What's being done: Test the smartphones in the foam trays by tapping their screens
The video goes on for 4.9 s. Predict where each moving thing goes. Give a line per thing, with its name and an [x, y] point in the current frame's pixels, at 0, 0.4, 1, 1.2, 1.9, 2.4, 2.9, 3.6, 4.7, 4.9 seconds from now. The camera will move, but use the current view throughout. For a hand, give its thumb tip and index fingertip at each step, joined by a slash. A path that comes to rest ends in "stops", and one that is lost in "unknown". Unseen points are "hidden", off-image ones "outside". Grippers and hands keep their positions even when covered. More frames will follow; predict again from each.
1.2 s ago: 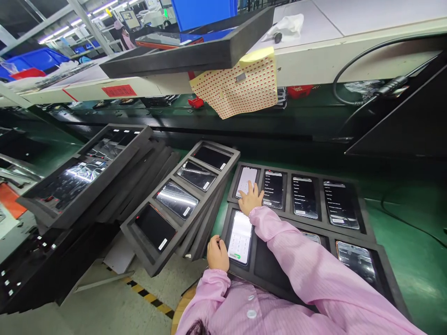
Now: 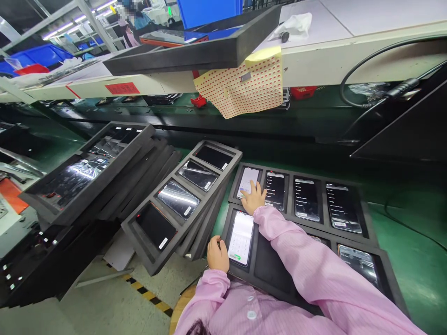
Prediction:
left hand: [220, 242]/[220, 238] [220, 242]/[220, 238] [222, 244]/[221, 235] [223, 248]/[222, 236] [224, 255]/[223, 243] stops
right hand: [245, 198]/[241, 194] [247, 198]/[247, 195] [253, 247]/[252, 237] [240, 268]/[237, 255] [232, 264]/[232, 250] [237, 258]/[237, 247] [244, 262]/[242, 257] [244, 263]/[243, 257] [249, 254]/[250, 241] [251, 256]/[253, 245]

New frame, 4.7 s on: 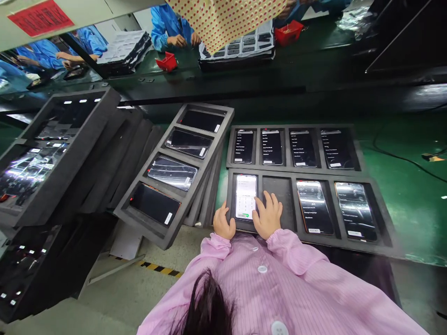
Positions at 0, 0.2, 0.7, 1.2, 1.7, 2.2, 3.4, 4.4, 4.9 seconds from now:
right hand: [255, 210]/[254, 199] [257, 211]/[257, 202] [247, 220]/[243, 214] [243, 222]/[238, 213] [257, 220]/[255, 220] [255, 185]/[253, 179] [267, 163]/[265, 156] [333, 163]/[331, 156] [381, 220]/[369, 214]

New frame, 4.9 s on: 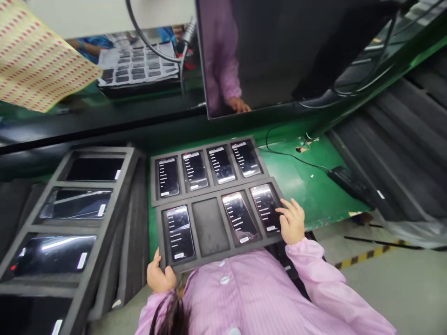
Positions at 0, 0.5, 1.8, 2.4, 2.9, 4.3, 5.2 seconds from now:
right hand: [282, 217]/[276, 213] [267, 225]/[260, 219] [188, 247]/[185, 240] [181, 227]/[180, 223] [184, 232]/[182, 226] [265, 210]/[260, 206] [267, 196]/[261, 193]

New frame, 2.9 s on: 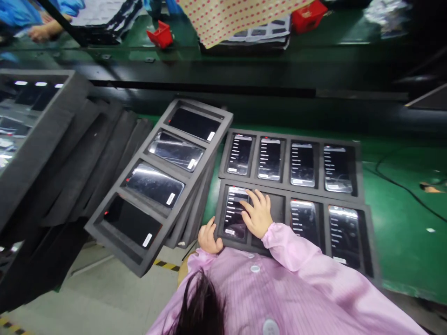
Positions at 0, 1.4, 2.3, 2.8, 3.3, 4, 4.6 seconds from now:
left hand: [219, 239]/[216, 226] [215, 230]/[211, 220] [213, 231]/[210, 220] [211, 232]/[210, 222] [213, 233]/[211, 223] [215, 237]/[213, 224] [216, 238]/[213, 225]
right hand: [244, 211]/[240, 203] [345, 234]/[334, 225] [353, 220]/[340, 211] [331, 162]/[326, 155] [304, 159]/[299, 153] [265, 154]/[262, 149] [247, 152]/[245, 143]

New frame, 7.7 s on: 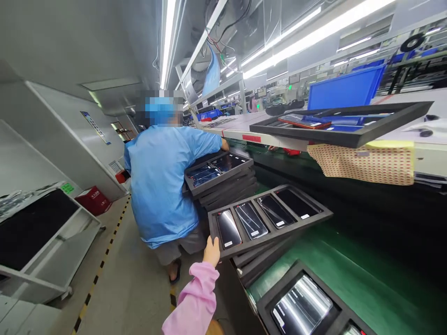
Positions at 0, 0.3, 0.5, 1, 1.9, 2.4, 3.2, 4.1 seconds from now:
black foam tray with four phones: [265, 216] [264, 230] [257, 247] [248, 252] outside outside stops
left hand: [215, 239]/[214, 236] [212, 262]/[206, 256] [196, 276]/[192, 271] unknown

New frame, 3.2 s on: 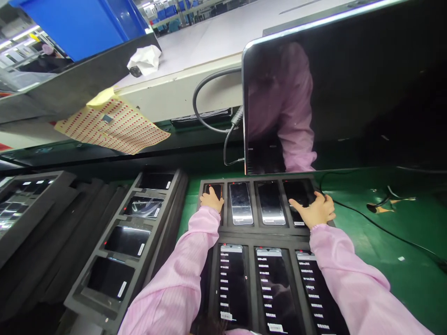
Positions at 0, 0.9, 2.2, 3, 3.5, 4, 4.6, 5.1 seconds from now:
black foam tray with four phones: [257, 204] [257, 204] [257, 204] [257, 204] [250, 203] [259, 254] [258, 299] [258, 299]
left hand: [221, 199]/[209, 189] [249, 199]/[234, 186] [203, 224]/[209, 217] [212, 195]/[200, 195] unknown
right hand: [288, 200]/[309, 193] [259, 200]/[275, 197] [279, 207]/[282, 198] [311, 208]/[328, 209] [318, 201]/[320, 210] [381, 282]/[379, 296] outside outside/[225, 323]

